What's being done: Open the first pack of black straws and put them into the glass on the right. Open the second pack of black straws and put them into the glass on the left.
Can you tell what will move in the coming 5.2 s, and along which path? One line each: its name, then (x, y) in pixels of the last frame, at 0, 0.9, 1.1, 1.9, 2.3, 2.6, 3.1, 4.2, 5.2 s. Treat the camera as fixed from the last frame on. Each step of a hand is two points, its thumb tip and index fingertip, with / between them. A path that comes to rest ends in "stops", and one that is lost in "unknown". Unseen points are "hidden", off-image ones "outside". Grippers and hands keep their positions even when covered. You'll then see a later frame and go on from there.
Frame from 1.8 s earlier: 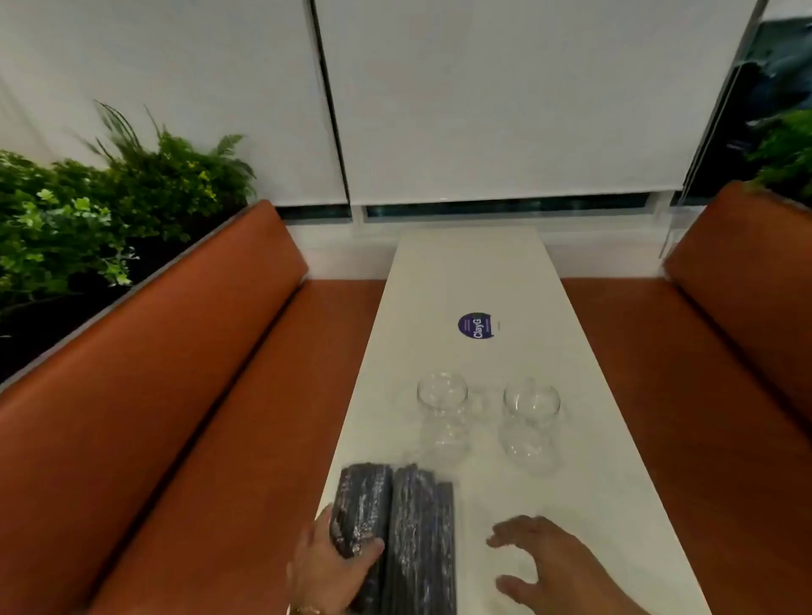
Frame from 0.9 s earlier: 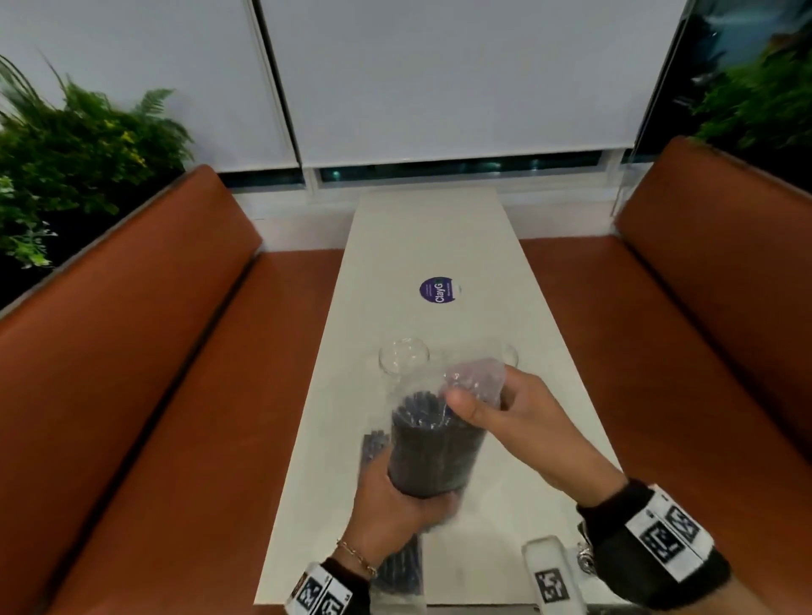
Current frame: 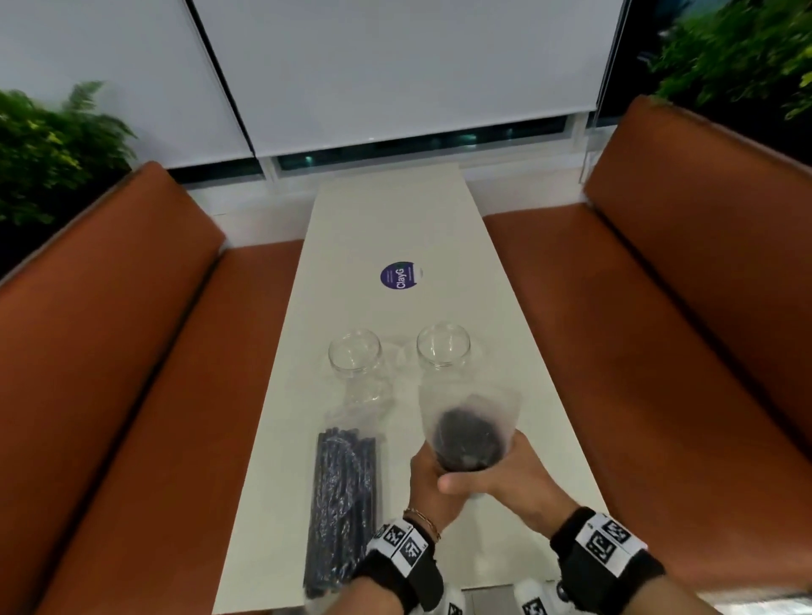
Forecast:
bunch of thin black straws: (468, 444) (477, 454) (478, 452) (344, 398) (389, 386) (411, 381) (410, 376) (453, 360) (452, 362)
narrow clear plastic bag: (469, 431) (472, 470) (468, 472) (344, 431) (369, 388) (403, 377) (389, 363) (271, 310) (266, 545)
clear glass jar: (444, 358) (444, 358) (444, 358) (445, 372) (459, 394) (455, 402) (450, 414) (449, 392) (449, 393)
left hand: (479, 468)/(471, 450) (506, 476)/(480, 440) (498, 486)/(476, 453) (378, 447)/(356, 405) (355, 436)/(363, 392) (368, 414)/(377, 380) (348, 387)/(371, 308) (154, 256)/(178, 266) (215, 600)/(189, 576)
right hand: (444, 490)/(450, 429) (467, 514)/(466, 488) (521, 485)/(503, 442) (433, 389)/(462, 331) (448, 428)/(470, 336) (425, 429)/(430, 332) (426, 420)/(435, 374) (430, 402)/(455, 346) (368, 474)/(370, 481)

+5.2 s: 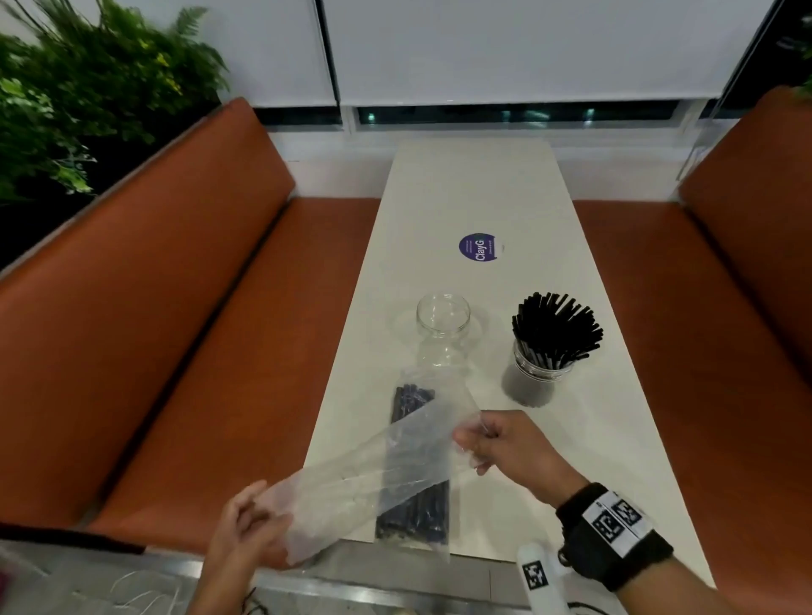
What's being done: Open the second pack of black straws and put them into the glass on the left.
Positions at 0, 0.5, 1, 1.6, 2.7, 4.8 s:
narrow clear plastic bag: (368, 479) (313, 453) (346, 465) stops
bunch of thick black straws: (416, 463) (416, 463) (431, 461) (484, 481) (547, 494) (498, 440)
wide clear zip bag: (419, 457) (419, 457) (429, 451) (489, 451) (500, 445) (471, 452)
left hand: (303, 519)/(273, 492) (314, 460)/(312, 482) (361, 439)/(308, 416) (478, 430)/(454, 379) (582, 410)/(576, 414) (521, 485)/(499, 443)
right hand: (457, 435)/(457, 442) (399, 409)/(460, 392) (422, 466)/(432, 429) (506, 463)/(503, 425) (585, 429)/(585, 417) (506, 451)/(510, 401)

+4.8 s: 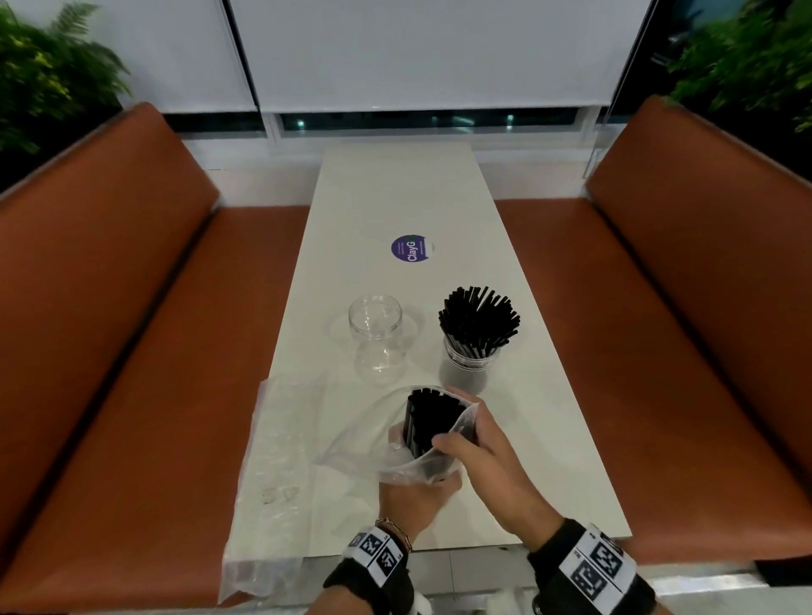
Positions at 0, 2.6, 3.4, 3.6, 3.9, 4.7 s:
bunch of thick black straws: (431, 431) (278, 375) (281, 373) (313, 366) (341, 361) (363, 365)
wide clear zip bag: (406, 446) (258, 413) (224, 374) (266, 356) (296, 332) (373, 340)
clear glass jar: (378, 332) (378, 332) (387, 395) (390, 392) (387, 410) (382, 403)
left hand: (460, 472)/(436, 434) (342, 413)/(320, 414) (261, 404)/(246, 387) (278, 389)/(273, 369) (301, 359)/(299, 352) (379, 327)/(368, 247)
right hand: (435, 441)/(438, 392) (394, 354)/(369, 340) (404, 421)/(392, 406) (383, 417)/(393, 343) (367, 408)/(368, 326) (369, 412)/(378, 398)

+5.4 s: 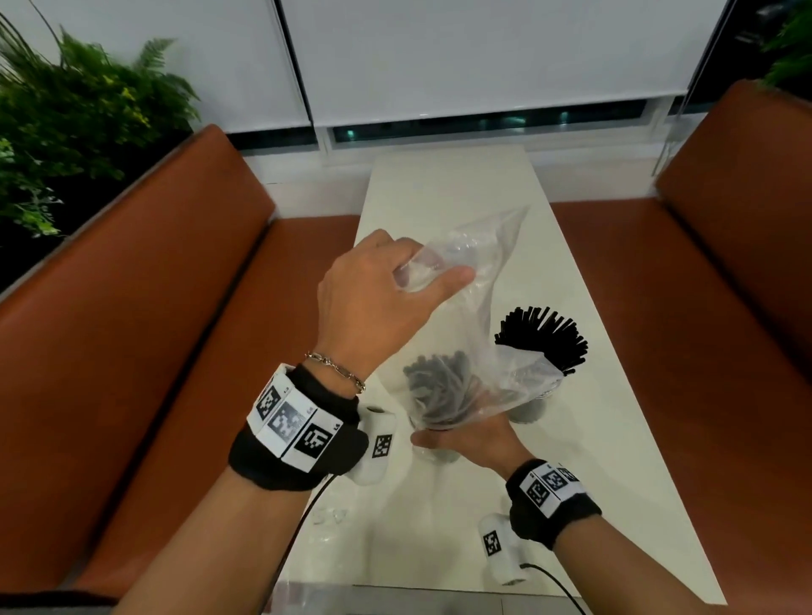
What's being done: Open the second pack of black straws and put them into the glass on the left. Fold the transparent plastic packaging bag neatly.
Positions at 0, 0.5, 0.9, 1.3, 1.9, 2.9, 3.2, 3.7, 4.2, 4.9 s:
bunch of thick black straws: (439, 391) (435, 389) (432, 367) stops
wide clear zip bag: (467, 323) (296, 263) (239, 366) (289, 442) (339, 522) (425, 530) (418, 533) (419, 531) (425, 542) (448, 547)
clear glass jar: (438, 434) (435, 425) (435, 399) stops
left hand: (472, 268)/(425, 288) (181, 188)/(206, 236) (94, 390)/(130, 369) (177, 479)/(206, 451) (216, 549)/(253, 522) outside (302, 581)/(304, 569) (322, 544)/(329, 536) (304, 561)/(307, 558) (347, 581)/(356, 569)
right hand: (415, 443)/(429, 395) (409, 426)/(441, 372) (418, 414)/(475, 359) (361, 486)/(381, 424) (421, 541)/(451, 536) (503, 565)/(506, 575) (490, 581)/(519, 604) (391, 465)/(354, 441) (367, 438)/(355, 435) (403, 447)/(374, 439)

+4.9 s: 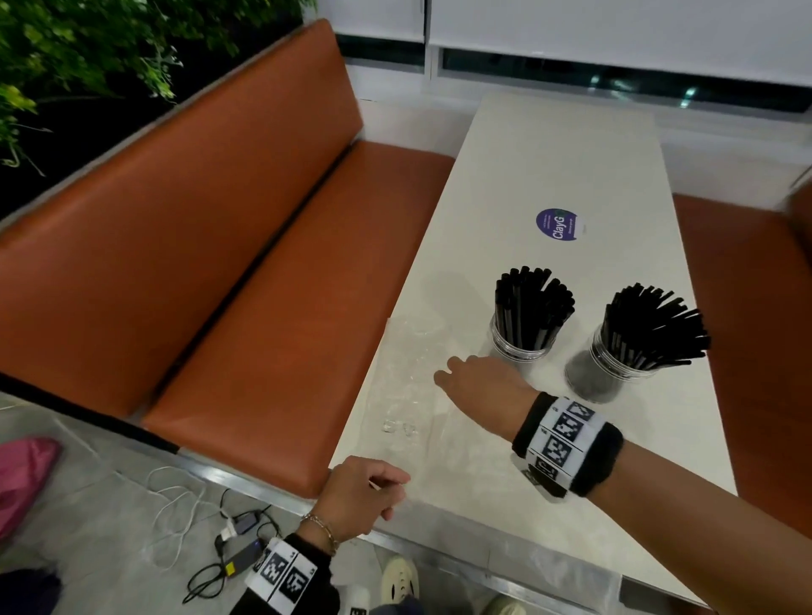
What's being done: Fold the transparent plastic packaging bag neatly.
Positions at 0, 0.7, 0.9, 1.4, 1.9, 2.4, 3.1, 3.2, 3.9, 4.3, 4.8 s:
wide clear zip bag: (501, 488) (589, 495) (617, 497) (630, 491) (600, 493) (557, 468) (561, 498) (556, 479) (512, 479) (470, 471) (494, 466)
left hand: (399, 487)/(408, 480) (465, 451)/(469, 443) (488, 433)/(488, 435) (516, 397)/(517, 408) (549, 399)/(523, 420) (467, 389)/(478, 401) (618, 422)/(588, 411) (578, 389)/(572, 396) (422, 366)/(437, 381) (379, 375)/(383, 388) (438, 424)/(405, 356)
right hand: (481, 386)/(451, 372) (631, 403)/(616, 408) (665, 420)/(674, 412) outside (764, 413)/(752, 417) (687, 393)/(686, 405) (609, 397)/(604, 383) (616, 450)/(613, 376) (645, 421)/(618, 432) (571, 520)/(581, 520) (578, 502)/(608, 495)

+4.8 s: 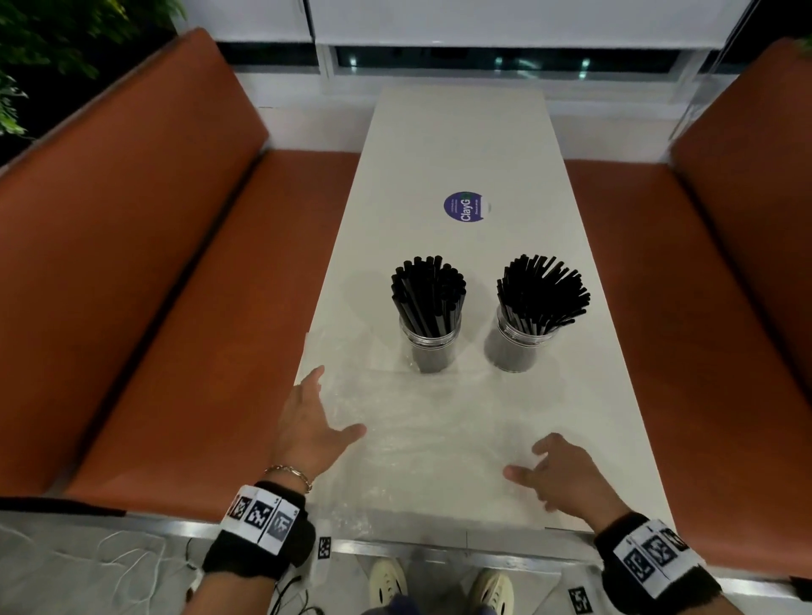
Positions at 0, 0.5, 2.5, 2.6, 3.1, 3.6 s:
bunch of thick black straws: (430, 307) (406, 298) (422, 281) (422, 281) (425, 280) (435, 284)
clear glass jar: (431, 345) hidden (423, 318) (423, 318) (425, 314) (434, 317)
left hand: (365, 428)/(322, 367) (442, 345)/(430, 309) (440, 296)/(430, 284) (419, 284)/(432, 282) (426, 278)/(440, 271) (444, 335)/(379, 287)
right hand: (503, 471)/(532, 458) (380, 309)/(411, 244) (401, 269)/(404, 271) (402, 271)/(404, 273) (405, 272)/(402, 274) (473, 223)/(482, 199)

